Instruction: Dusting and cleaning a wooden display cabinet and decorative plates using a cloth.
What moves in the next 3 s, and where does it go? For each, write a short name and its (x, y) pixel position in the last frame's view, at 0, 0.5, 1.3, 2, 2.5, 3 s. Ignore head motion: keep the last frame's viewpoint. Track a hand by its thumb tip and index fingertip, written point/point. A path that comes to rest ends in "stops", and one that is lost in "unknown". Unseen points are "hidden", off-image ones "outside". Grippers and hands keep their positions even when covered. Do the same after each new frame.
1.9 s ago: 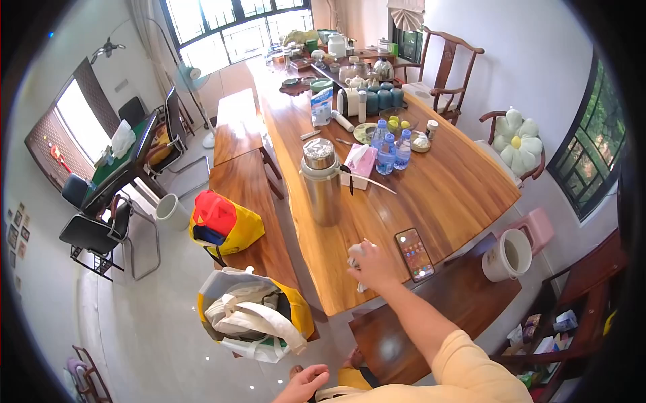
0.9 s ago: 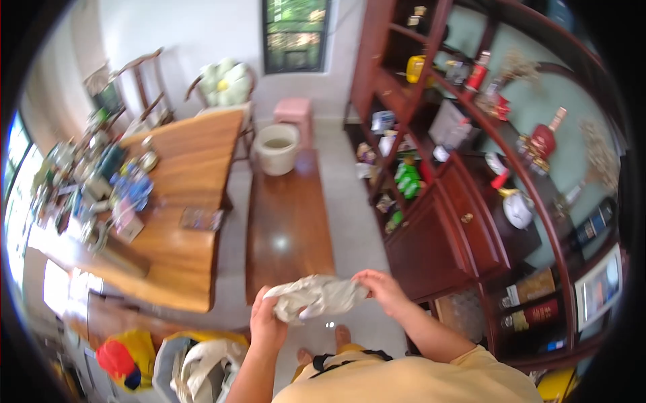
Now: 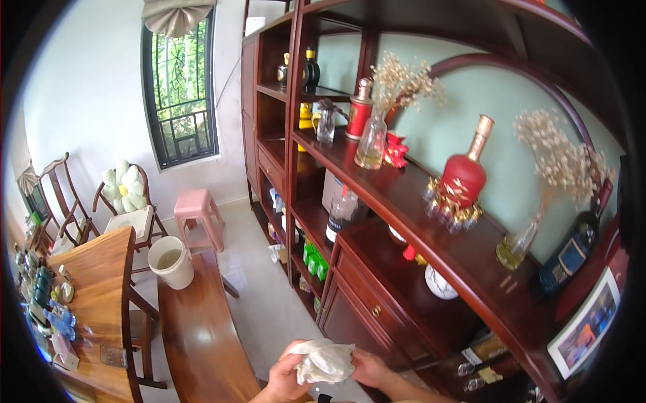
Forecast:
white cleaning cloth: (323, 362) (283, 263) (225, 170) (262, 71) (259, 40) (252, 45)
left hand: (298, 357)/(309, 352) (253, 243)/(268, 235) (227, 164)/(226, 163) (224, 132)/(226, 134) (228, 139)/(230, 141) (225, 149)/(228, 154)
right hand: (352, 352)/(340, 351) (311, 261)/(291, 269) (232, 175)/(225, 178) (262, 74)/(260, 66) (258, 40)/(256, 31) (249, 45)/(249, 38)

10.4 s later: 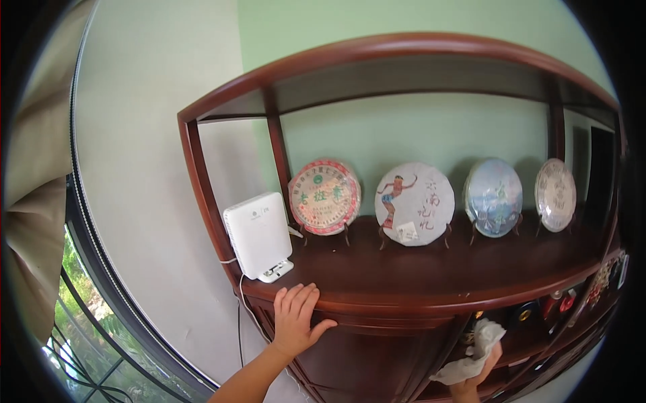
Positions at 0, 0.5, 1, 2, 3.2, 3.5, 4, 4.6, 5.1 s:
white cleaning cloth: (474, 353) (475, 292) (477, 292) (476, 293) (472, 292) (481, 291) (583, 253) (527, 257) (442, 294)
right hand: (462, 357)/(485, 333) (470, 295)/(476, 276) (476, 298)/(477, 281) (472, 297)/(478, 282) (467, 300)/(475, 282) (488, 298)/(495, 277) (578, 257)/(577, 250) (532, 268)/(530, 256) (436, 312)/(433, 291)

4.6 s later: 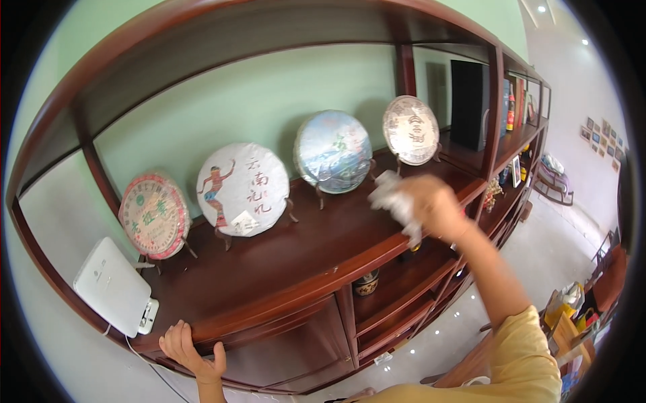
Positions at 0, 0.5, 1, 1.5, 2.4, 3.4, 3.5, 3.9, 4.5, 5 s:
white cleaning cloth: (398, 205) (312, 276) (235, 306) (179, 321) (224, 285) (169, 277) (169, 277) (152, 311) (244, 302) (171, 327)
white router: (114, 287) (114, 287) (114, 287) (114, 289) (125, 282) (81, 260) (81, 258) (84, 261) (86, 260) (86, 273)
left hand: (218, 343)/(185, 326) (223, 342)/(189, 329) (183, 344)/(151, 338) (91, 294)/(64, 279) (99, 276)/(87, 270) (53, 270)/(44, 266) (53, 270)/(44, 265) (55, 269)/(47, 265) (55, 268)/(49, 264) (59, 274)/(50, 267)
right hand: (409, 213)/(402, 202) (315, 295)/(300, 278) (244, 321)/(221, 307) (183, 334)/(169, 327) (233, 307)/(214, 286) (137, 299)/(130, 289) (139, 303)/(134, 290) (149, 342)/(142, 325) (247, 328)/(218, 313) (170, 342)/(160, 331)

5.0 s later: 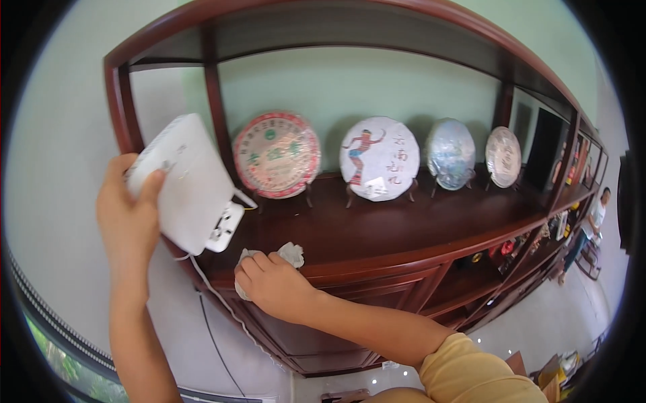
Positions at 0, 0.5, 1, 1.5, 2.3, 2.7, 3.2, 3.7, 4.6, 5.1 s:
white cleaning cloth: (266, 268) (489, 225) (391, 228) (429, 247) (546, 78) (508, 53) (448, 9) (161, 25) (558, 85) (574, 114)
white router: (185, 184) (178, 186) (221, 192) (235, 204) (237, 205) (241, 208) (246, 205) (251, 204) (226, 204) (219, 210)
left hand: (156, 171)/(141, 162) (143, 176)/(129, 166) (193, 181)/(178, 171) (217, 190)/(198, 180) (229, 212)/(191, 184) (247, 239)/(215, 216) (251, 240)/(221, 223) (256, 242)/(227, 229) (236, 242)/(211, 221) (228, 242)/(203, 223)
right hand: (258, 283)/(251, 270) (483, 243)/(484, 229) (378, 245)/(384, 229) (427, 271)/(420, 249) (544, 60)/(541, 65) (477, 10)/(493, 42) outside (105, 87)/(112, 62) (558, 88)/(558, 72) (572, 113)/(580, 108)

